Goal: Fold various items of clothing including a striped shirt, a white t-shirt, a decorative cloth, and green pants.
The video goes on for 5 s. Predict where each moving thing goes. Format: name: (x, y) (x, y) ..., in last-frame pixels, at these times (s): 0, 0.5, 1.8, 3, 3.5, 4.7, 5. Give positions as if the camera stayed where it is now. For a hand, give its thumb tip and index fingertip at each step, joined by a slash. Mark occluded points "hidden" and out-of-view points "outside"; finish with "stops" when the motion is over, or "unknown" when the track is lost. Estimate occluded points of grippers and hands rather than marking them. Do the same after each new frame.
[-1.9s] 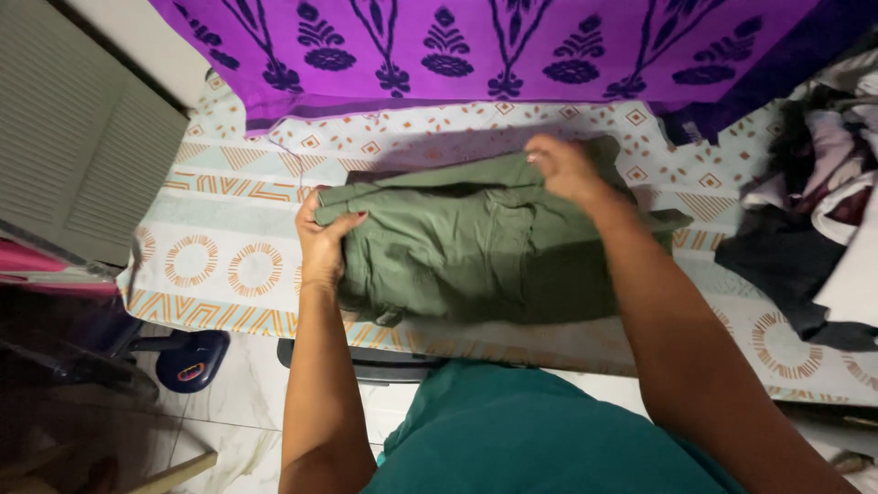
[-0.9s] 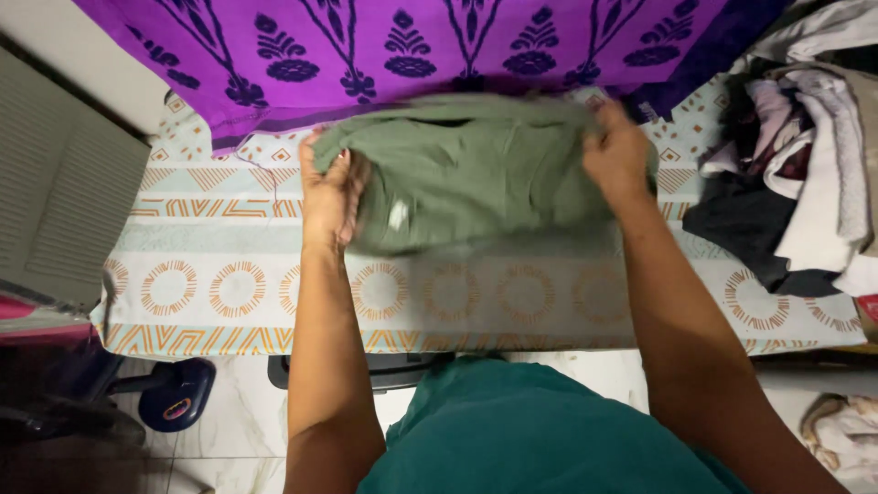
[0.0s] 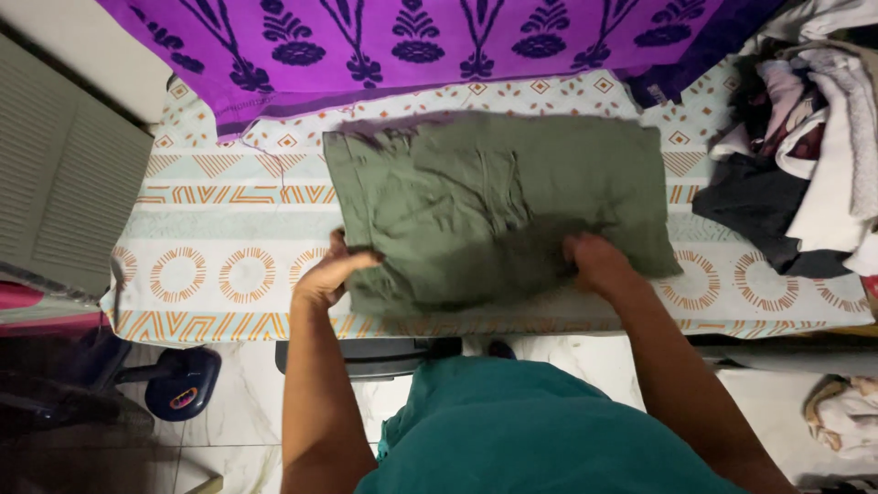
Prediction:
olive green cargo shorts: (497, 206) (497, 220) (506, 222) (479, 190) (477, 201) stops
left hand: (374, 259)/(349, 229) (394, 221)/(381, 196) (519, 318)/(531, 277) (485, 263)/(499, 251) (514, 266)/(515, 253) (526, 273)/(513, 215) (531, 275)/(518, 219)
right hand: (581, 273)/(572, 251) (502, 240)/(505, 200) (641, 232)/(669, 222) (643, 213)/(651, 213) (611, 240)/(625, 240) (570, 239)/(584, 203) (607, 193)/(641, 163)

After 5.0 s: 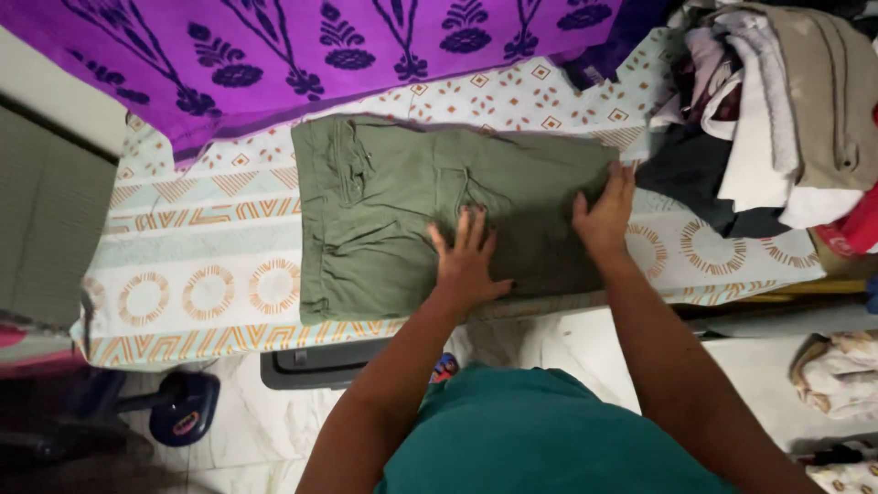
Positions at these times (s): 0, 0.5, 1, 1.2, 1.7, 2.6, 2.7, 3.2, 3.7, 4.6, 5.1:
olive green cargo shorts: (453, 217) (422, 244) (408, 235) (403, 238) (397, 257) (411, 291) (411, 291) (411, 291) (446, 241) (450, 251) (479, 256)
left hand: (509, 286)/(491, 229) (544, 227)/(498, 203) (476, 210)/(483, 215) (504, 232)/(483, 227) (546, 293)/(513, 255) (484, 267)/(477, 238) (457, 253)/(441, 218) (446, 258)/(445, 227) (392, 178)/(398, 150) (445, 208)/(436, 175) (476, 242)/(458, 217)
right hand: (578, 194)/(608, 162) (553, 231)/(533, 226) (546, 190)/(559, 178) (534, 196)/(533, 196) (555, 174)/(549, 178) (518, 233)/(525, 195) (516, 225)/(528, 186) (486, 219)/(487, 182) (468, 170)/(461, 143) (475, 200)/(475, 170) (540, 243)/(540, 215)

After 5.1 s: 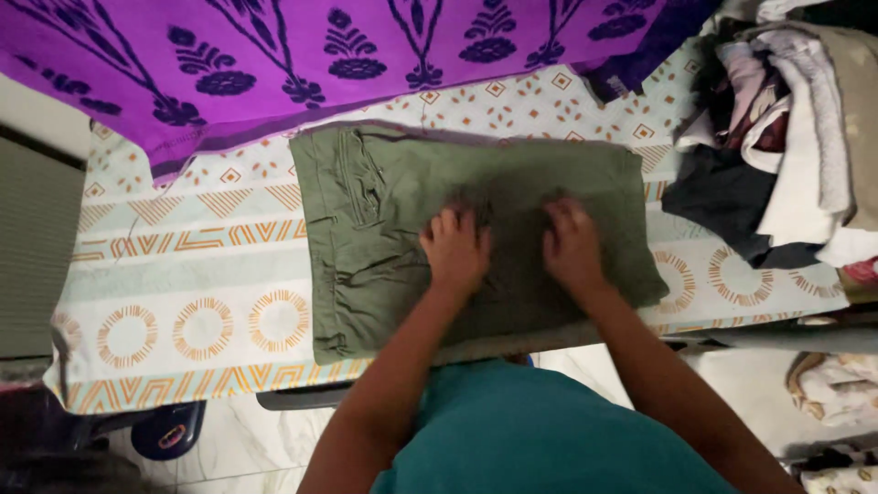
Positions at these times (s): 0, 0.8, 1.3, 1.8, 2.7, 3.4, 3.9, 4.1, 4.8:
olive green cargo shorts: (477, 240) (477, 240) (477, 240) (477, 240) (467, 244) (419, 245) (418, 245) (424, 249) (430, 242)
left hand: (487, 232)/(469, 208) (501, 275)/(487, 240) (486, 276)/(498, 268) (521, 286)/(500, 242) (501, 297)/(503, 257) (428, 250)/(472, 240) (435, 259)/(415, 242) (441, 264)/(431, 234) (533, 339)/(548, 286)
right hand: (549, 232)/(549, 205) (519, 275)/(500, 248) (503, 262)/(500, 231) (548, 265)/(548, 231) (609, 263)/(604, 250) (462, 256)/(458, 217) (473, 258)/(461, 242) (483, 248)/(477, 219) (533, 167)/(525, 155)

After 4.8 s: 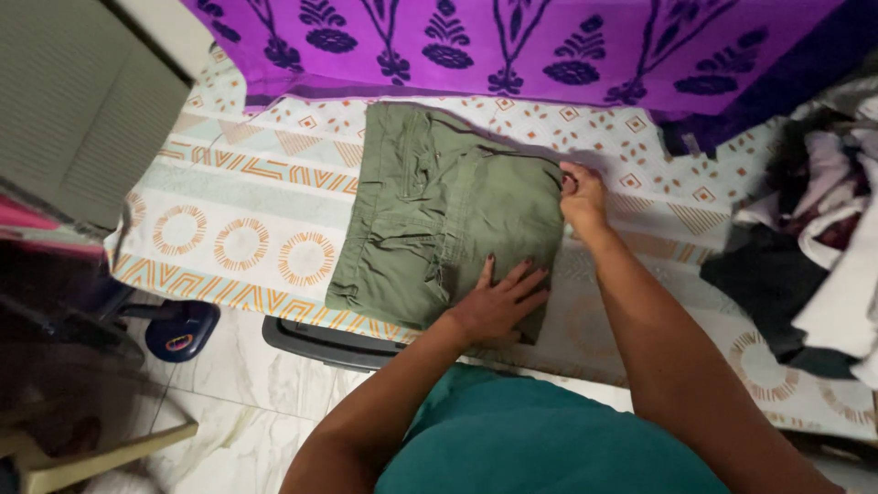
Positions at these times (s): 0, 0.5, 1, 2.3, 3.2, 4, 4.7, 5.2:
olive green cargo shorts: (447, 222) (455, 221) (456, 219) (481, 217) (480, 217) (493, 215) (492, 216) (485, 220)
left hand: (517, 339)/(546, 292) (525, 335)/(559, 304) (525, 323)/(555, 292) (442, 201)/(451, 208) (485, 237)/(477, 198) (490, 313)/(508, 246) (491, 314)/(512, 245) (495, 299)/(495, 231)
right hand: (567, 178)/(563, 165) (577, 162)/(573, 160) (547, 204)/(587, 178) (434, 226)/(460, 175) (529, 188)/(523, 172) (567, 150)/(566, 141) (500, 148)/(500, 140) (485, 160)/(489, 130)

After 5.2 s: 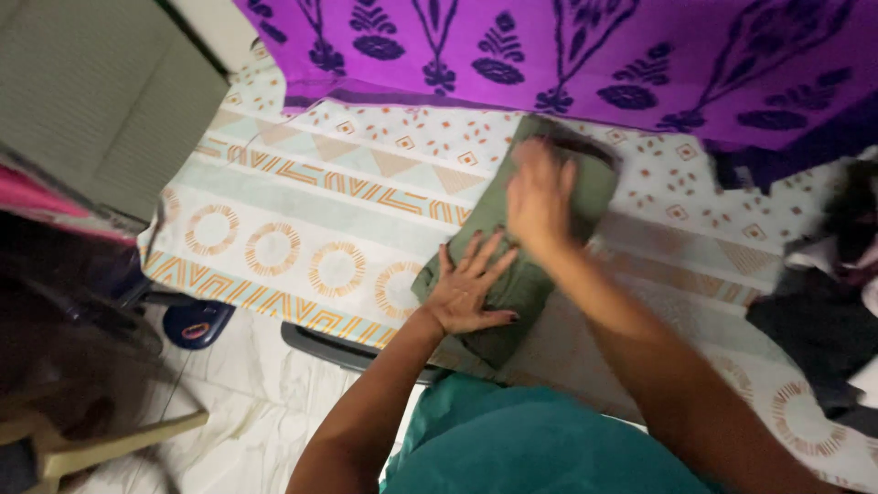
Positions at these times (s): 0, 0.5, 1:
olive green cargo shorts: (519, 240) (519, 240) (496, 240)
left hand: (512, 327)/(518, 257) (484, 281)/(459, 229) (458, 239)/(428, 233)
right hand: (514, 183)/(521, 153) (527, 222)/(552, 189) (467, 283)/(501, 224)

